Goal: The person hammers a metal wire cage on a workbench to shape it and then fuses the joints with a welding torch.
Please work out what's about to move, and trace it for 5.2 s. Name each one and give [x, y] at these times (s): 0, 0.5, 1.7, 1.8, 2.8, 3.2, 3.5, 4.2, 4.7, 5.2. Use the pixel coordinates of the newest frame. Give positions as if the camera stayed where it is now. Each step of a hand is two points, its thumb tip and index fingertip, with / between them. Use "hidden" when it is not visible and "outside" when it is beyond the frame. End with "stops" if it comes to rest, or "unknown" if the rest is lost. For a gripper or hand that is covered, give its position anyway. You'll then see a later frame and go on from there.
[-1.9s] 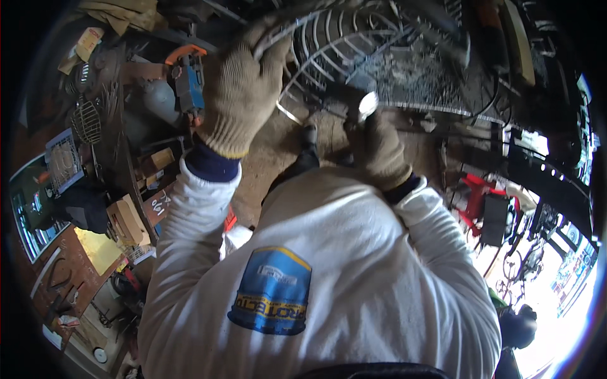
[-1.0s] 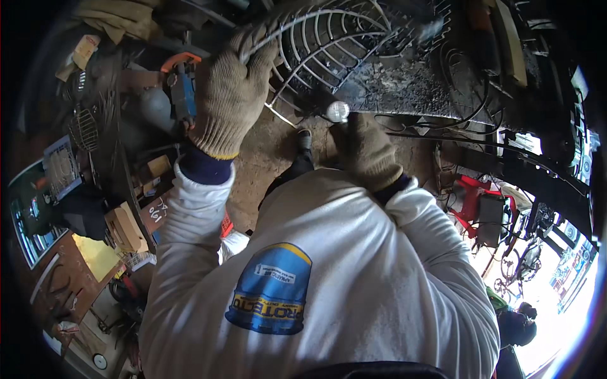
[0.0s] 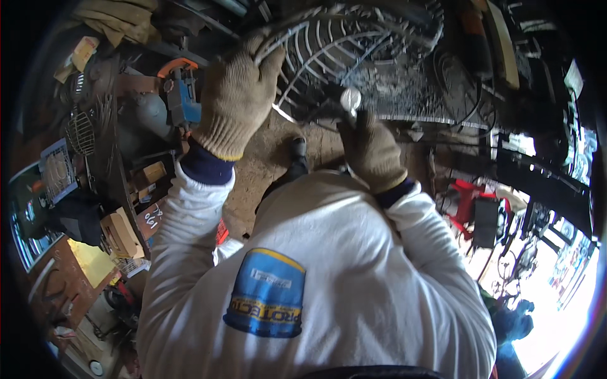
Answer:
metal wire cage: [340, 55] [328, 60] [329, 62] [330, 64] [282, 68] [297, 83] [317, 78] [304, 99] [304, 103] [309, 90]
steel hammer: [349, 104] [367, 120] [342, 116] [347, 114] hidden hidden hidden [512, 168] stops
left hand: [285, 50]/[272, 36] [269, 51]/[254, 38] [280, 55]/[269, 39] [278, 56]/[268, 39] [223, 84]/[251, 86] [243, 87]/[284, 94] [233, 85]/[281, 127] [174, 107]/[187, 89] [173, 95]/[185, 85] [193, 64]/[199, 66]
right hand: [336, 132]/[348, 118] [359, 153]/[354, 137] [341, 143]/[345, 136] [344, 143]/[346, 137] [337, 124]/[343, 28] [371, 93]/[360, 57] [389, 80]/[374, 57] [448, 116]/[403, 57] [450, 122]/[400, 90] [400, 104]/[370, 92]

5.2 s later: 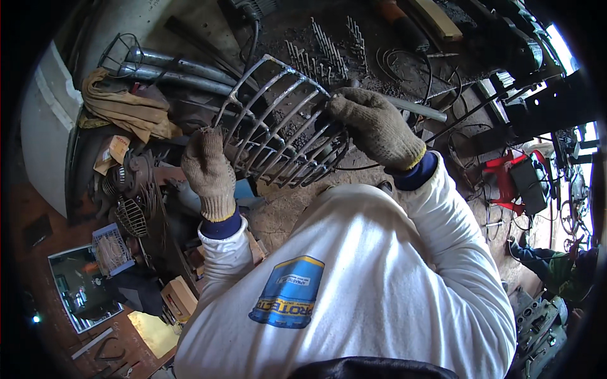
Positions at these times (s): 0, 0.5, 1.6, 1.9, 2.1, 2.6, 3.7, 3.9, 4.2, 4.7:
metal wire cage: [282, 123] [281, 129] [302, 120] [300, 123] [312, 117] [311, 106] [297, 117] [301, 119] [313, 95] [330, 84]
left hand: [210, 130]/[215, 133] [204, 122]/[213, 123] [233, 98]/[233, 103] [240, 98]/[228, 90] [243, 101]/[223, 87] [261, 73]/[246, 86] [263, 89]/[253, 104] [269, 86]/[258, 99] [299, 52]/[276, 70] [327, 36]/[309, 41]
right hand: [335, 102]/[321, 108] [370, 108]/[343, 118] [460, 107]/[442, 103] [410, 80]/[382, 82] [385, 70]/[358, 77] [400, 66]/[369, 75] [512, 77]/[520, 87] [511, 78]/[517, 83] [515, 77]/[524, 88] [515, 77]/[524, 89]

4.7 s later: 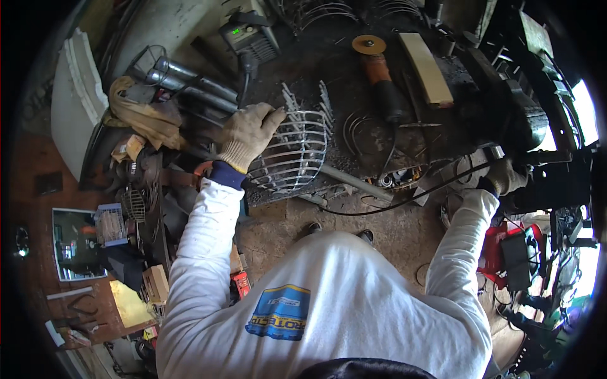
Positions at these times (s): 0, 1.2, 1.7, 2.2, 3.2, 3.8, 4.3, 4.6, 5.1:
welding torch (electrode holder): [533, 159] [552, 156] [475, 174] [468, 199] [470, 221] [438, 229] [422, 243] [421, 238] [441, 255]
left hand: [275, 115]/[264, 116] [267, 156]/[259, 142] [412, 218]/[419, 201] [412, 223]/[420, 208] [320, 183]/[318, 166] [285, 76]/[285, 69] [255, 89]/[259, 85] [252, 105]/[256, 102] [265, 95]/[268, 90]
right hand: [507, 145]/[516, 159] [514, 149]/[519, 147] [431, 219]/[426, 188] [424, 200]/[447, 194] [442, 227]/[467, 210] [410, 243]/[426, 232] [395, 251]/[406, 250] [391, 249]/[402, 247] [412, 254]/[426, 252]

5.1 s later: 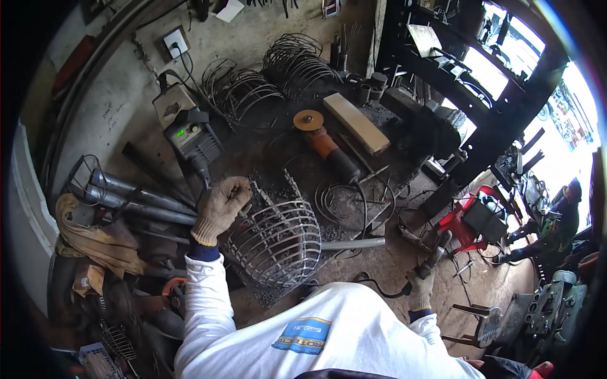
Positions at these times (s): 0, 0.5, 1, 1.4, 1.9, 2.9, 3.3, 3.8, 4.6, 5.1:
welding torch (electrode holder): [432, 259] [450, 241] [453, 243] [453, 241] [453, 219] [433, 218] [428, 217] [424, 222] [433, 223] [435, 221]
thin welding rod: hidden hidden hidden [353, 17] [386, 105] [370, 153] [378, 158] [373, 167] [381, 178] [386, 185]
left hand: [248, 190]/[247, 185] [348, 90]/[341, 85] [349, 49]/[338, 45] [349, 13]/[341, 5] [334, 50]/[347, 47] [304, 118]/[318, 131] [311, 127]/[328, 144] [304, 149]/[313, 148] [373, 177]/[371, 169] [387, 186]/[386, 177]
right hand: [410, 272]/[420, 264] [441, 239]/[441, 239] [445, 243]/[443, 246] [444, 239]/[442, 242] [432, 250]/[446, 217] [419, 265]/[433, 212] [415, 258]/[417, 229] [411, 264]/[413, 244] [421, 265]/[420, 252] [424, 264]/[420, 244]

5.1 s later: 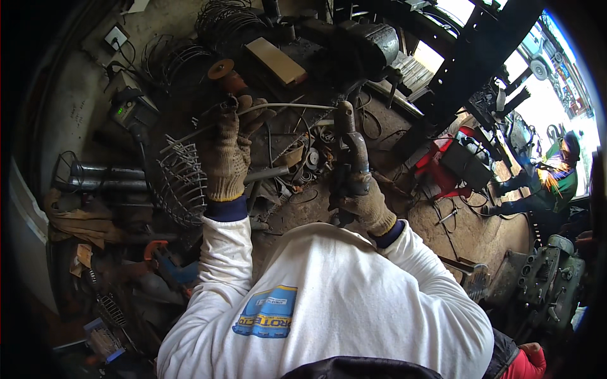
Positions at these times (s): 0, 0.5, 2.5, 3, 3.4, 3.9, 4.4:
welding torch (electrode holder): [350, 150] [348, 145] [380, 168] [372, 169] [351, 174] [244, 86] [214, 87]
thin welding rod: [249, 110] [254, 106] [330, 72] [320, 69] [308, 79] [234, 84] [178, 96]
left hand: [225, 110]/[236, 101] [232, 109]/[242, 100] [140, 96]/[138, 101] [139, 96]/[139, 102] [136, 97]/[136, 102] [160, 158]/[162, 152] [178, 162]/[177, 157]
right hand: [337, 202]/[334, 178] [346, 192]/[335, 168] [377, 189]/[372, 171] [365, 193]/[366, 169] [333, 200]/[346, 168] [236, 127]/[256, 98] [208, 121]/[230, 101]

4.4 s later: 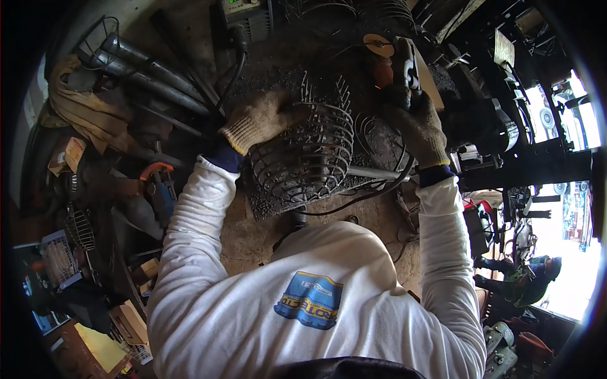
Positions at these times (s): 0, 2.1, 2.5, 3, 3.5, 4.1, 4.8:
metal wire cage: [303, 153] [307, 150] [323, 171] [316, 168] [301, 164] [330, 170] [322, 176]
welding torch (electrode holder): [408, 78] [457, 117] [461, 238] [445, 255] [427, 267] [431, 265] [422, 268]
thin welding rod: [356, 45] hidden [459, 161] [433, 177] [421, 178] [414, 191] [402, 196]
left hand: [306, 114]/[292, 101] [293, 115]/[299, 97] [303, 134]/[276, 134] [271, 147]/[248, 144] [252, 144]/[238, 137] [300, 146]/[285, 132] [304, 170]/[283, 137]
right hand: [387, 106]/[403, 97] [429, 140]/[436, 128] [439, 261]/[445, 235] [423, 285]/[431, 247] [399, 287]/[412, 260] [412, 279]/[431, 259] [403, 281]/[419, 265]

